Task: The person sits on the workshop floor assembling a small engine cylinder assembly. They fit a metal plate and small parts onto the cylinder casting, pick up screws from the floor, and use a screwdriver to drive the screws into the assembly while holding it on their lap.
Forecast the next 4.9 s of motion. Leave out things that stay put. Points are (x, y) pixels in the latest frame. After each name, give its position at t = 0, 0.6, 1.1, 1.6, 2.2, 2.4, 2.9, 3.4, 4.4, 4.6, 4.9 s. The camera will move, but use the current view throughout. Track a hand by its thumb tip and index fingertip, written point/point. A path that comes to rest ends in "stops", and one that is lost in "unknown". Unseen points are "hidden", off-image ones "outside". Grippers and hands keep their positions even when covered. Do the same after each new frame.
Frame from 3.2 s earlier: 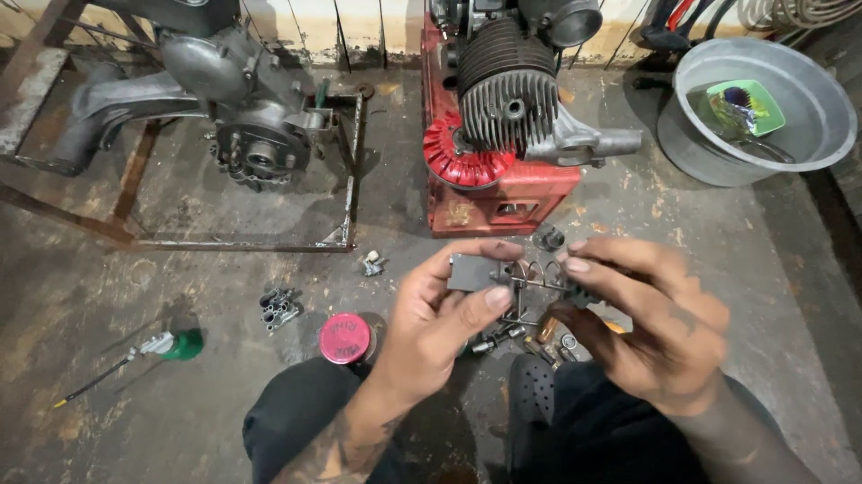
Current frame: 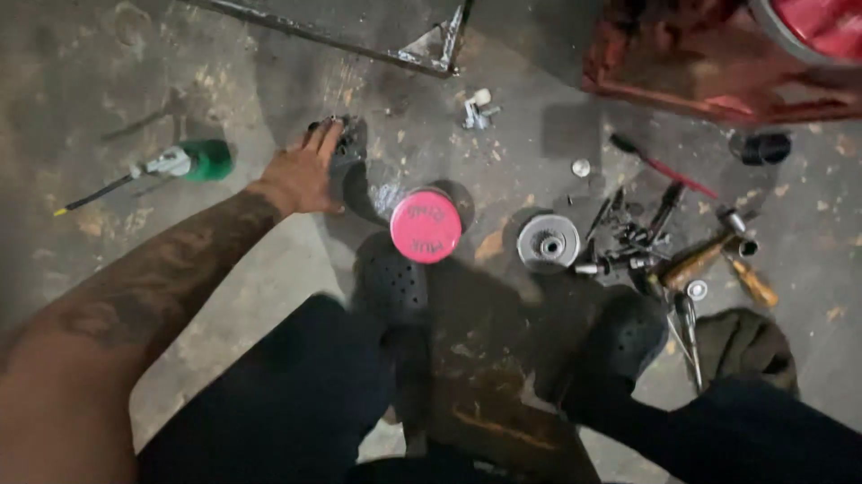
grey cast metal carburetor body: (343, 138) (353, 135) (457, 85) (618, 356) (628, 400) (632, 414) (646, 427) (647, 420) (624, 385) (536, 317) (448, 249)
left hand: (342, 210)/(336, 125) (330, 170)/(339, 110) (436, 212)/outside outside outside outside outside/(828, 477) outside/(824, 466) (591, 460)/(711, 358) (518, 354)/(569, 279) (430, 264)/(455, 226)

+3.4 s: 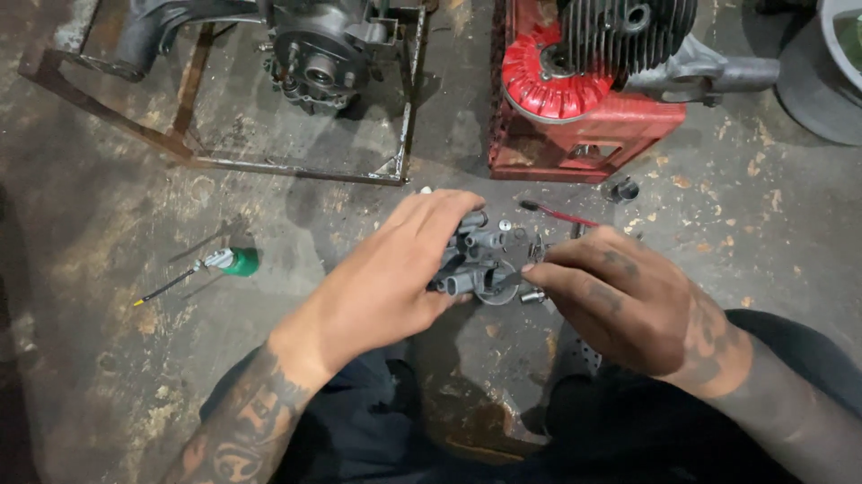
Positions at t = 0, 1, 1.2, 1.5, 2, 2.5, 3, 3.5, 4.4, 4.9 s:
grey cast metal carburetor body: (469, 255) (455, 245) (444, 269) (405, 278) (404, 277) (389, 283) stops
flat metal slide plate with spring and cap: (520, 266) (580, 250) (620, 222) (744, 220) (743, 220) (638, 276) (616, 322) (660, 311) (673, 307) (670, 298)
left hand: (451, 299)/(478, 201) (453, 292)/(461, 197) (438, 296)/(449, 231) (392, 290)/(405, 257) (401, 285)/(405, 251) (490, 255)/(506, 242) (597, 327)/(631, 306) (643, 322)/(672, 290) (655, 321)/(685, 285) (650, 313)/(662, 273)
right hand: (554, 295)/(532, 266) (598, 258)/(605, 237) (653, 242)/(644, 206) (765, 243)/(768, 218) (768, 240)/(778, 211) (661, 287)/(671, 270) (638, 352)/(637, 332) (675, 353)/(678, 319) (683, 332)/(703, 304) (668, 337)/(681, 290)

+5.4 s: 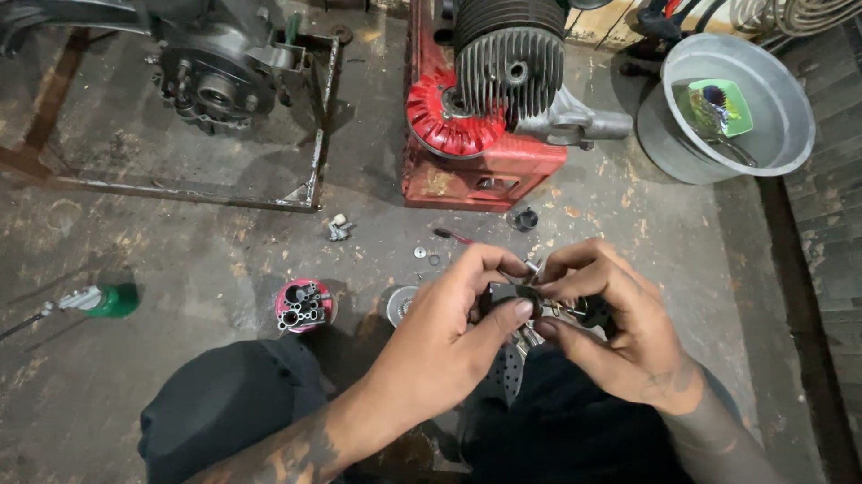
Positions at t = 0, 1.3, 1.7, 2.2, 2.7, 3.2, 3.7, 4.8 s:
grey cast metal carburetor body: (302, 305) (302, 305) (302, 305) (309, 312) (336, 308) (386, 381) (373, 360) (373, 362)
flat metal slide plate with spring and cap: (531, 301) (510, 297) (556, 308) (524, 307) (459, 346) (452, 383) (433, 373) (415, 363)
left hand: (518, 314)/(521, 275) (467, 283)/(469, 243) (306, 276)/(298, 241) (308, 344)/(302, 287) (345, 337)/(344, 265) (372, 399)/(379, 297) (367, 395)/(377, 295) (363, 387)/(384, 290)
right hand: (543, 330)/(554, 305) (528, 324)/(524, 292) (563, 332)/(565, 291) (540, 335)/(527, 308) (489, 372)/(473, 334) (475, 411)/(463, 376) (467, 395)/(453, 366) (431, 379)/(421, 353)

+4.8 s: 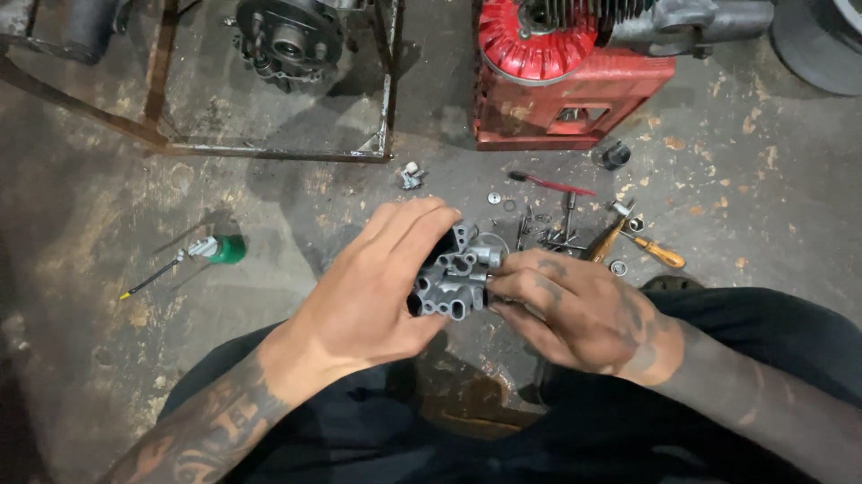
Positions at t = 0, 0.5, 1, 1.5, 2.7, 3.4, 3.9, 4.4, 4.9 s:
grey cast metal carburetor body: (448, 276) (439, 276) (435, 285) (437, 290) (392, 272) (401, 274) (406, 285) (415, 303) (442, 329)
flat metal slide plate with spring and cap: (490, 292) (489, 295) (495, 309) (498, 313) (503, 290) (494, 291) (483, 306) (477, 334) hidden
left hand: (437, 312)/(457, 214) (434, 315)/(451, 218) (453, 330)/(459, 235) (461, 340)/(461, 239) (435, 328)/(426, 213) (437, 327)/(430, 219) (441, 340)/(434, 234) (445, 365)/(450, 272) (448, 377)/(482, 281)
right hand: (507, 309)/(496, 281) (517, 317)/(498, 294) (528, 338)/(500, 312) (518, 340)/(509, 330) (528, 326)/(522, 260) (521, 319)/(506, 304) (512, 332)/(494, 308) (516, 361)/(484, 336) (513, 396)/(483, 348)

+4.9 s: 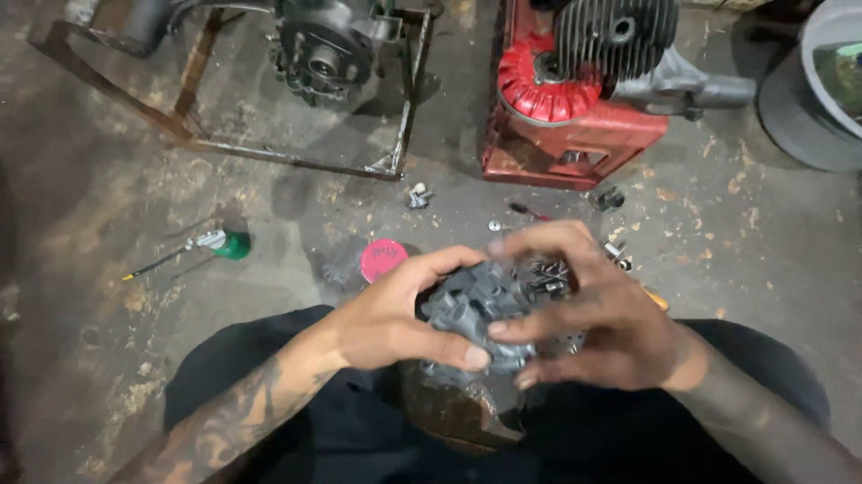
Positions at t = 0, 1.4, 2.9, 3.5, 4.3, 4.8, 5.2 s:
grey cast metal carburetor body: (474, 312) (499, 296) (468, 291) (468, 294) (466, 287) stops
left hand: (470, 361)/(501, 283) (511, 263)/(518, 251) (498, 323)/(475, 281) (499, 315)/(482, 282) (495, 315)/(469, 274) (496, 321)/(474, 282) (497, 323)/(474, 282)
right hand: (524, 384)/(502, 337) (501, 305)/(499, 262) (479, 311)/(467, 275) (491, 303)/(473, 276) (500, 294)/(475, 275) (497, 300)/(477, 282) (492, 303)/(478, 282)

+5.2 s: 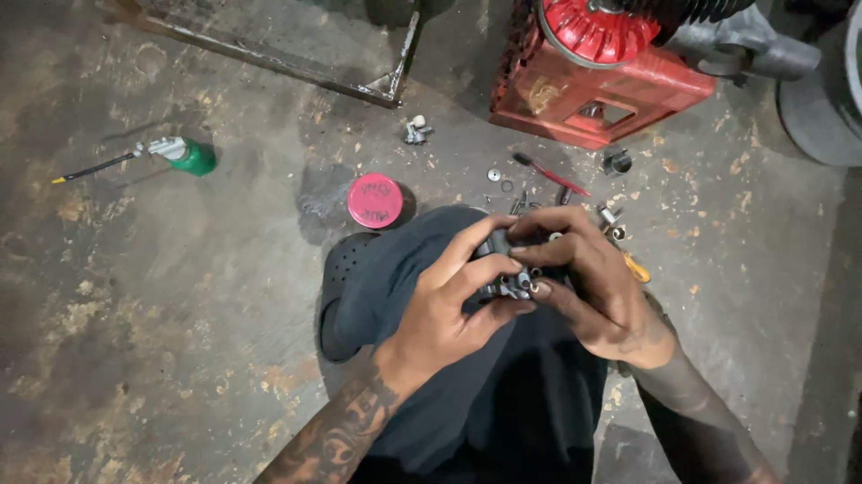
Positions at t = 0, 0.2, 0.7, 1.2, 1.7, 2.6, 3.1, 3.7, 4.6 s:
grey cast metal carburetor body: (501, 266) (503, 263) (506, 266) (513, 273) (515, 270) (492, 285) (388, 316) (460, 299) (508, 301)
left hand: (529, 309)/(515, 263) (527, 302)/(515, 262) (526, 308)/(512, 267) (537, 308)/(529, 278) (542, 307)/(532, 278) (484, 330)/(452, 298) (338, 334)/(348, 282) (454, 352)/(412, 317) (502, 342)/(474, 313)
right hand: (532, 289)/(520, 263) (532, 286)/(520, 260) (525, 294)/(519, 265) (537, 295)/(525, 271) (548, 296)/(526, 265) (581, 84)/(580, 104) (509, 196)/(513, 202) (505, 172)/(502, 178) (603, 218)/(586, 218)

